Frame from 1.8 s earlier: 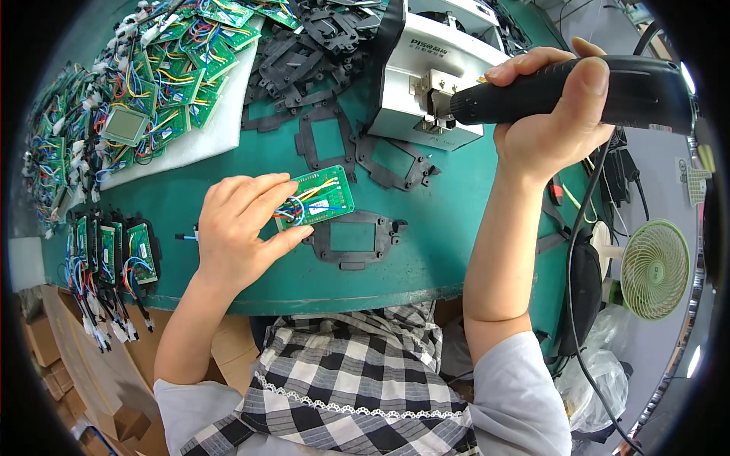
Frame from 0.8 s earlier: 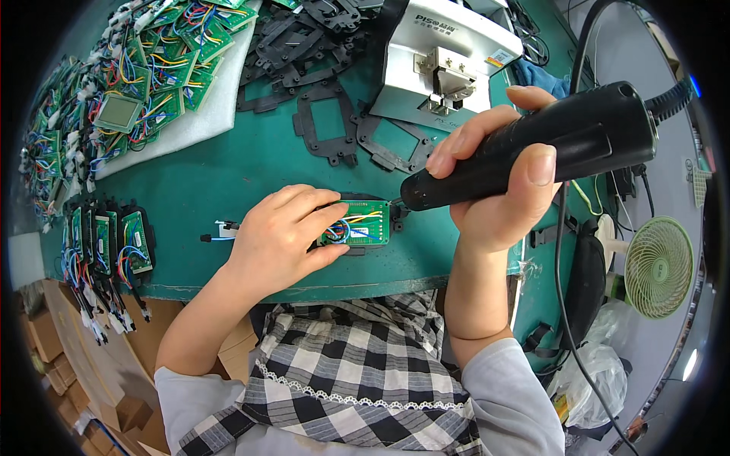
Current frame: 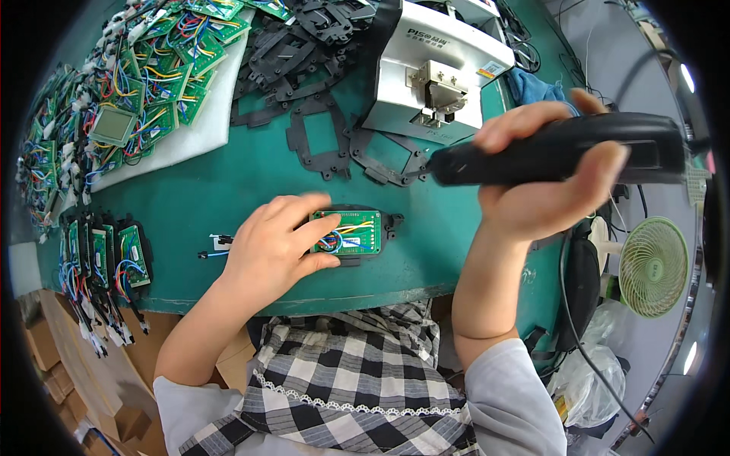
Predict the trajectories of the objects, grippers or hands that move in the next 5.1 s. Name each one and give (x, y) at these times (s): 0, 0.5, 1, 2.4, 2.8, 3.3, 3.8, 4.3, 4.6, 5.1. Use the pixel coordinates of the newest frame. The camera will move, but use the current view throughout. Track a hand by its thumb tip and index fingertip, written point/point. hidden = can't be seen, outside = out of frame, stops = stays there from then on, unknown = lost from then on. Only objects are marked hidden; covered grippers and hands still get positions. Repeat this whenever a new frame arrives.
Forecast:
black electric screwdriver: (559, 152) (577, 84) (522, 188) (571, 81) (574, 79) (499, 108) (398, 92) (577, 107) (587, 74) (587, 79)
green circuit board with wires: (342, 233) (347, 223) (347, 214) (354, 219) stops
black plastic bracket: (347, 235) (351, 226) (351, 217) (358, 221) stops
left hand: (329, 263)/(330, 217) (333, 256)/(325, 202) (335, 250)/(325, 197) (330, 251)/(323, 213) (332, 251)/(323, 214) (332, 250)/(325, 217) (333, 248)/(326, 216) (341, 258)/(326, 216) (333, 229)/(319, 217) (328, 224)/(320, 216)
right hand: (623, 155)/(567, 83) (614, 60)/(572, 25) (562, 205)/(512, 113) (613, 54)/(570, 26) (626, 55)/(581, 24) (545, 63)/(496, 31) (319, 135)/(350, 60) (657, 100)/(592, 36) (630, 41)/(585, 18) (632, 51)/(586, 22)

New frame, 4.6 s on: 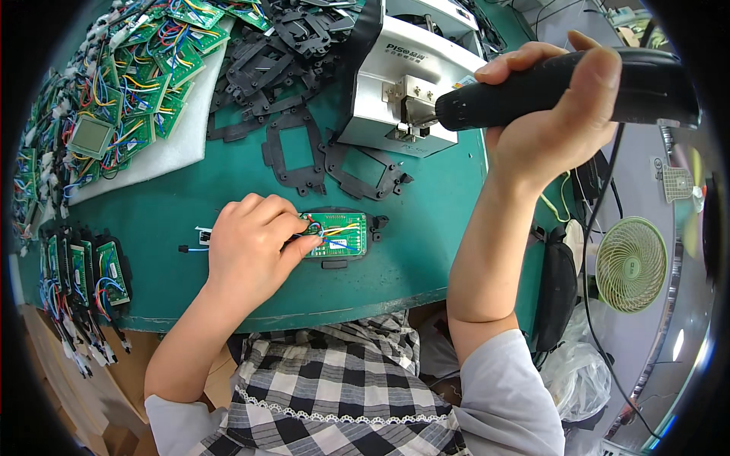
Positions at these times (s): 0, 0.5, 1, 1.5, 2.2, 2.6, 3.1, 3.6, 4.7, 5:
black electric screwdriver: (565, 89) (564, 93) (506, 131) (382, 193) (494, 163) (499, 154) (495, 160) (511, 175) (479, 161) (474, 161)
green circuit board with wires: (330, 234) (331, 235) (333, 234) (320, 241) (335, 241) (48, 242) (41, 265) stops
black plastic bracket: (333, 237) (334, 238) (336, 237) (332, 250) (343, 242) (51, 240) hidden hidden hidden hidden
black plastic bracket: (365, 170) (365, 170) (365, 170) (365, 170) (365, 170) (365, 170) (365, 170) (378, 165) (412, 141) (320, 241)
left hand: (310, 243)/(296, 231) (304, 239)/(296, 230) (306, 237)/(300, 229) (306, 233)/(299, 228) (330, 261)/(332, 212) (55, 255)/(38, 245) (248, 196)/(241, 177) (367, 203)/(368, 201) (411, 151)/(403, 144) (333, 283)/(334, 265)
right hand: (611, 58)/(566, 33) (612, 67)/(566, 36) (565, 105)/(505, 49) (336, 246)/(358, 105) (600, 154)/(519, 72) (560, 131)/(517, 102) (561, 147)/(517, 108) (575, 168)/(541, 127) (527, 130)/(488, 115) (519, 125)/(480, 114)

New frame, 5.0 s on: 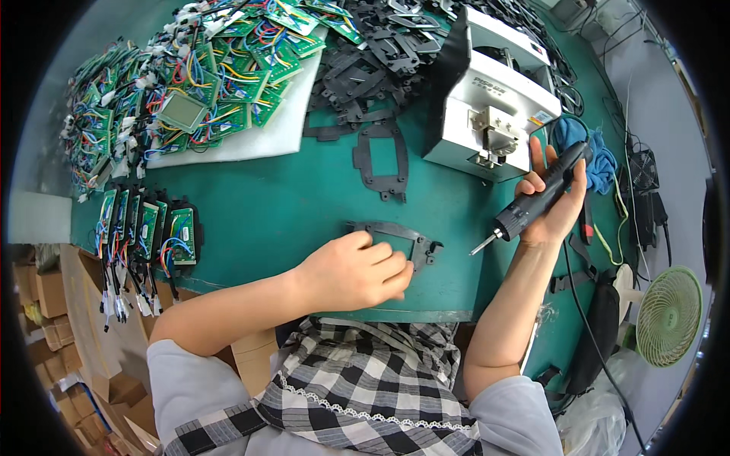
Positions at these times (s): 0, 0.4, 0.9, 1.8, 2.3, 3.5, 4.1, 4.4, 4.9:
black electric screwdriver: (541, 194) (544, 192) (546, 192) (625, 160) (612, 155) (540, 212) (620, 152) (610, 138) (551, 217)
green circuit board with wires: hidden hidden (221, 27) (313, 139) (365, 231) (393, 249) (393, 247) (398, 241) (402, 241)
left hand: (397, 285)/(402, 269) (234, 108)/(246, 73) (239, 48)/(207, 11) (310, 170)/(295, 116) (365, 260)/(358, 211) (393, 278)/(397, 232) (365, 272)/(369, 218) (372, 267)/(371, 218) unknown
right hand: (584, 163)/(550, 149) (583, 163)/(550, 148) (585, 163)/(553, 150) (652, 151)/(632, 105) (641, 135)/(621, 100) (504, 237)/(510, 157) (660, 143)/(634, 101) (636, 109)/(609, 85) (561, 231)/(539, 159)

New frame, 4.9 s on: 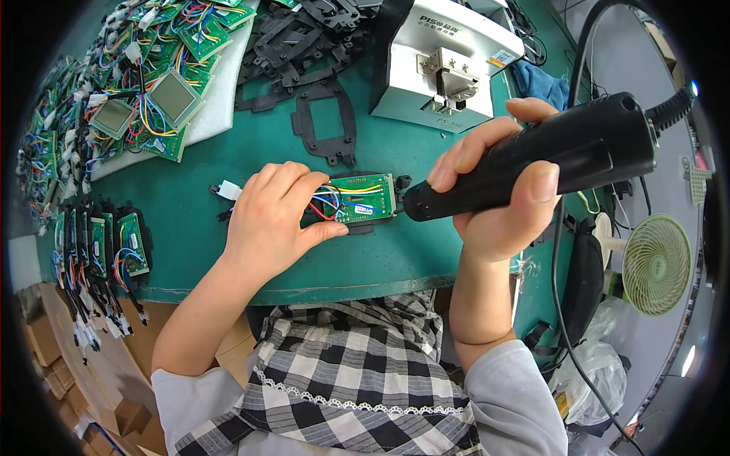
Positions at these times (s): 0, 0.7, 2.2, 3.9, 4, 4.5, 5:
black electric screwdriver: (530, 160) (592, 144) (443, 84) (462, 161) (463, 171) (534, 158) (534, 141)
black plastic bracket: (362, 209) (369, 209) (367, 214) (364, 223) (364, 224) (367, 216) (106, 225)
green circuit board with wires: (358, 208) (365, 207) (368, 211) (359, 211) (358, 211) (368, 212) (107, 221)
right hand: (549, 173)/(506, 96) (651, 146)/(600, 73) (366, 118)/(385, 49) (405, 213)/(415, 90) (405, 218)/(413, 93) (618, 157)/(558, 86) (595, 126)/(552, 92)

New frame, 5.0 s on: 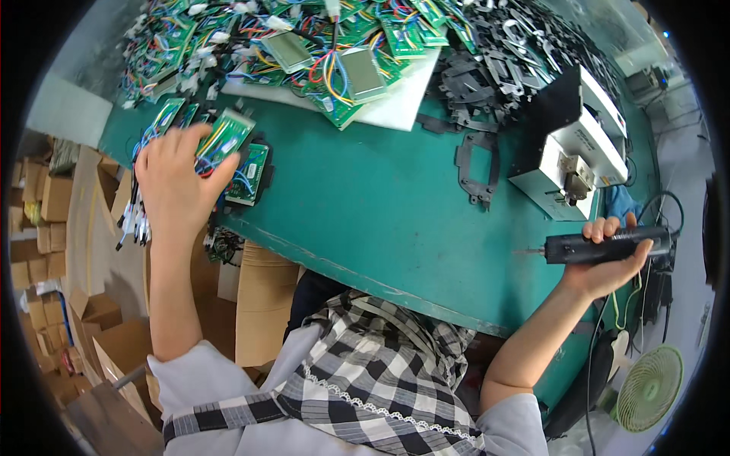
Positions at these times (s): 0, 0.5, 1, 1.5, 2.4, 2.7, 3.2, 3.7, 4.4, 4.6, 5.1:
black electric screwdriver: (605, 245) (592, 239) (595, 248) (606, 253) (611, 256) (662, 245) (663, 211) (657, 225) (619, 229) (617, 226) (658, 238)
green circuit board with wires: (224, 139) (222, 160) stops
green circuit board with wires: (362, 73) (362, 73) (362, 73) (361, 78) (475, 233) (471, 241) (483, 212) (473, 235) (471, 244) stops
left hand: (224, 158)/(204, 131) (405, 84)/(421, 75) (473, 137)/(490, 128) (341, 73)/(370, 61) (450, 259)/(470, 227) (445, 264)/(468, 222) (445, 230)/(462, 187) (440, 253)/(456, 216) (444, 258)/(461, 226) stops
right hand: (649, 247)/(630, 211) (635, 240)/(616, 204) (637, 251)/(620, 214) (644, 263)/(631, 226) (647, 265)/(637, 228) (692, 257)/(680, 207) (685, 204)/(670, 172) (686, 219)/(671, 182) (623, 224)/(608, 181) (610, 230)/(599, 183) (696, 249)/(684, 199)

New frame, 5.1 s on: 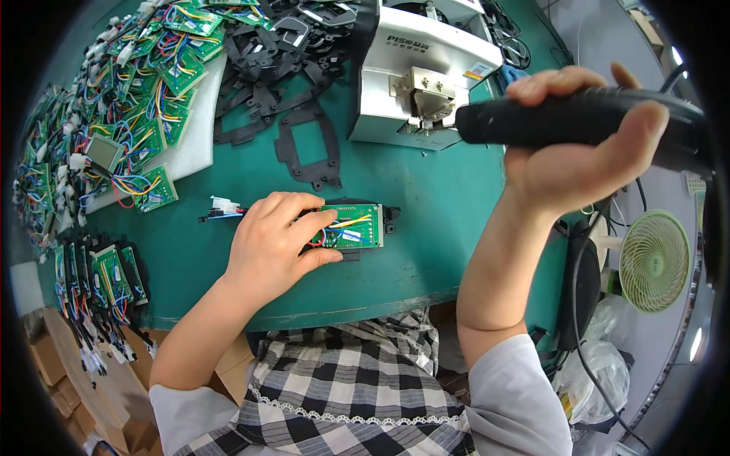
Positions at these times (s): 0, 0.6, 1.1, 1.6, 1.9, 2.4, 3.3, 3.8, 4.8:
black electric screwdriver: (582, 123) (549, 123) (503, 184) (505, 172) (582, 101) (564, 87) (448, 108) (380, 100) (558, 89)
left hand: (332, 261)/(328, 218) (335, 255)/(325, 208) (334, 254)/(325, 207) (325, 256)/(328, 209) (329, 253)/(322, 202) (333, 254)/(324, 216) (330, 252)/(326, 221) (330, 249)/(327, 222) (331, 229)/(322, 219)
right hand: (658, 121)/(603, 53) (622, 111)/(545, 44) (513, 205)/(478, 121) (535, 184)/(475, 111) (664, 95)/(602, 37) (619, 46)/(566, 19) (519, 74)/(435, 32) (310, 147)/(332, 64) (608, 53)/(561, 24)

